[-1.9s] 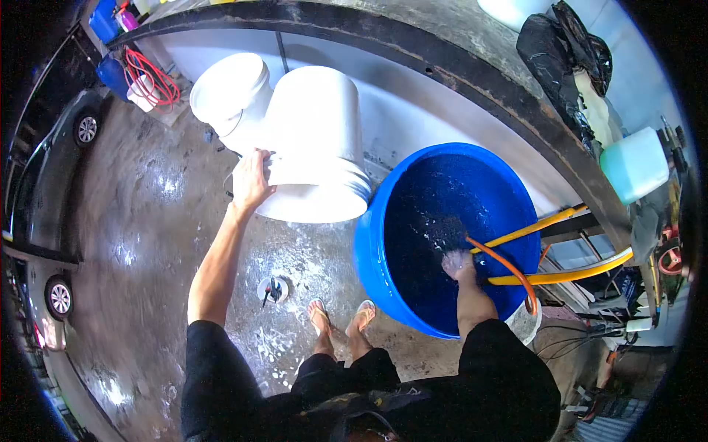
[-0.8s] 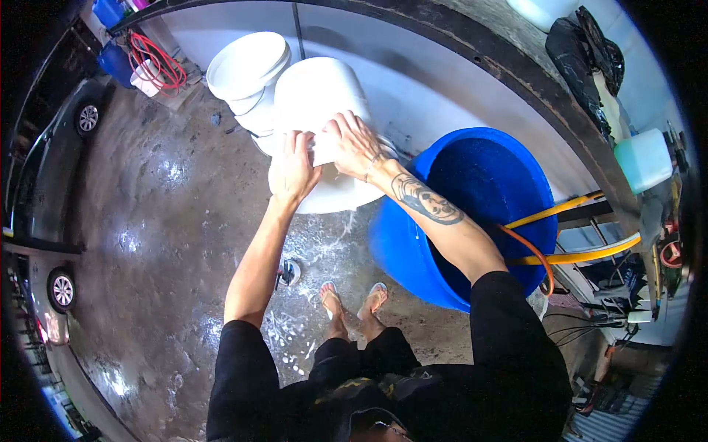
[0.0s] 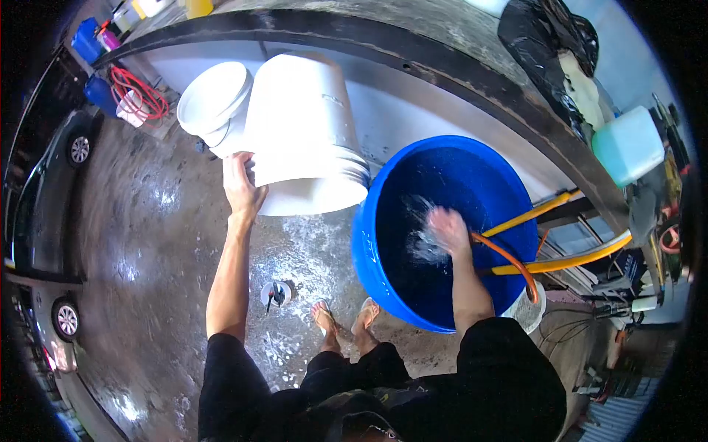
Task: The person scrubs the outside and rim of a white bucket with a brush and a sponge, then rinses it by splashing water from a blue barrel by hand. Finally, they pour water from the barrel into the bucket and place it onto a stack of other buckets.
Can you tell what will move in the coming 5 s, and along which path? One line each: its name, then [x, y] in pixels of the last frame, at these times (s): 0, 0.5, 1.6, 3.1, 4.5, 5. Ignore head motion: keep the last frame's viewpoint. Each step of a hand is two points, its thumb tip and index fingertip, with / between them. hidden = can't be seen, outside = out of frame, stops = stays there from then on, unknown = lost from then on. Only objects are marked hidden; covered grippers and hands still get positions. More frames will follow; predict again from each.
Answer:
white plastic bucket: [303, 136] [314, 128] [305, 118] [302, 115] [254, 150] [283, 128]
left hand: [257, 174]/[250, 153] [277, 156]/[273, 131] [244, 149]/[232, 144] [273, 152]/[256, 137] [233, 200]/[233, 170] [239, 180]/[231, 172]
right hand: [452, 209]/[441, 206] [451, 197]/[437, 198] [454, 221]/[445, 224] [425, 154]/[407, 161] [280, 180]/[271, 170] [460, 206]/[445, 210]

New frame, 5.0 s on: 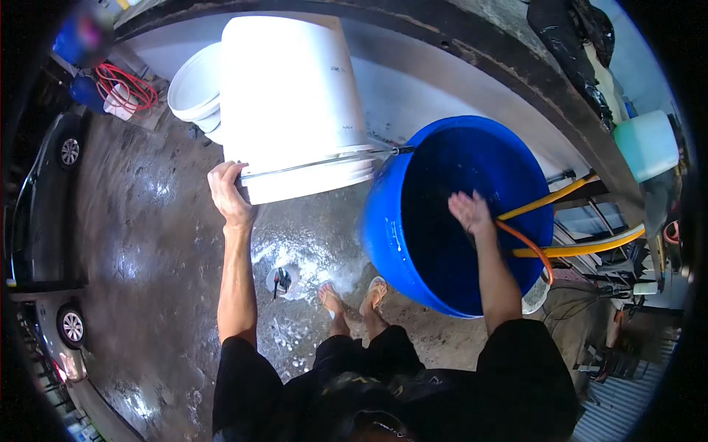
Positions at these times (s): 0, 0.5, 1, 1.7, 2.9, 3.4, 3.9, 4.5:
white plastic bucket: [294, 108] [322, 96] [313, 97] [306, 132] [315, 119] [280, 154] [302, 119] [318, 110]
left hand: [245, 169]/[236, 161] [277, 128]/[277, 107] [268, 142]/[264, 118] [262, 122]/[263, 105] [340, 83]/[318, 90] [333, 89]/[289, 96] [341, 79]/[300, 86] [323, 75]/[279, 74]
right hand: [474, 186]/[458, 190] [464, 115]/[429, 118] [472, 217]/[462, 222] [421, 73]/[396, 69] [460, 188]/[452, 190] [468, 153]/[447, 151] [459, 226]/[448, 227] [455, 166]/[439, 167]

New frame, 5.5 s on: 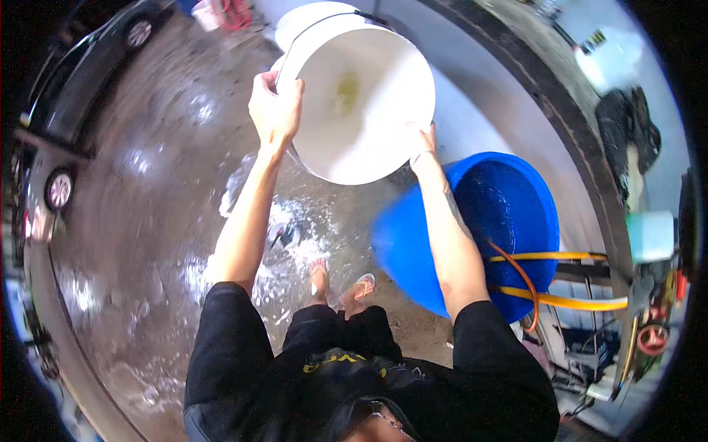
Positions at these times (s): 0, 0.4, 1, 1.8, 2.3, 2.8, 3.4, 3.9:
white plastic bucket: [354, 105] [288, 186] [289, 158] [321, 184] [328, 181] [346, 107] [395, 58] [393, 53]
left hand: [293, 80]/[277, 76] [226, 197]/[228, 203] [267, 207]/[296, 204] [300, 225]/[314, 222] [259, 164]/[261, 166] [353, 129]/[324, 110] [417, 110]/[391, 92] [424, 115]/[396, 91]
right hand: [408, 120]/[419, 112] [327, 146]/[332, 148] [245, 223]/[245, 185] [323, 273]/[313, 241] [391, 141]/[389, 126] [469, 244]/[467, 244] [518, 190]/[502, 184] [490, 224]/[482, 217]

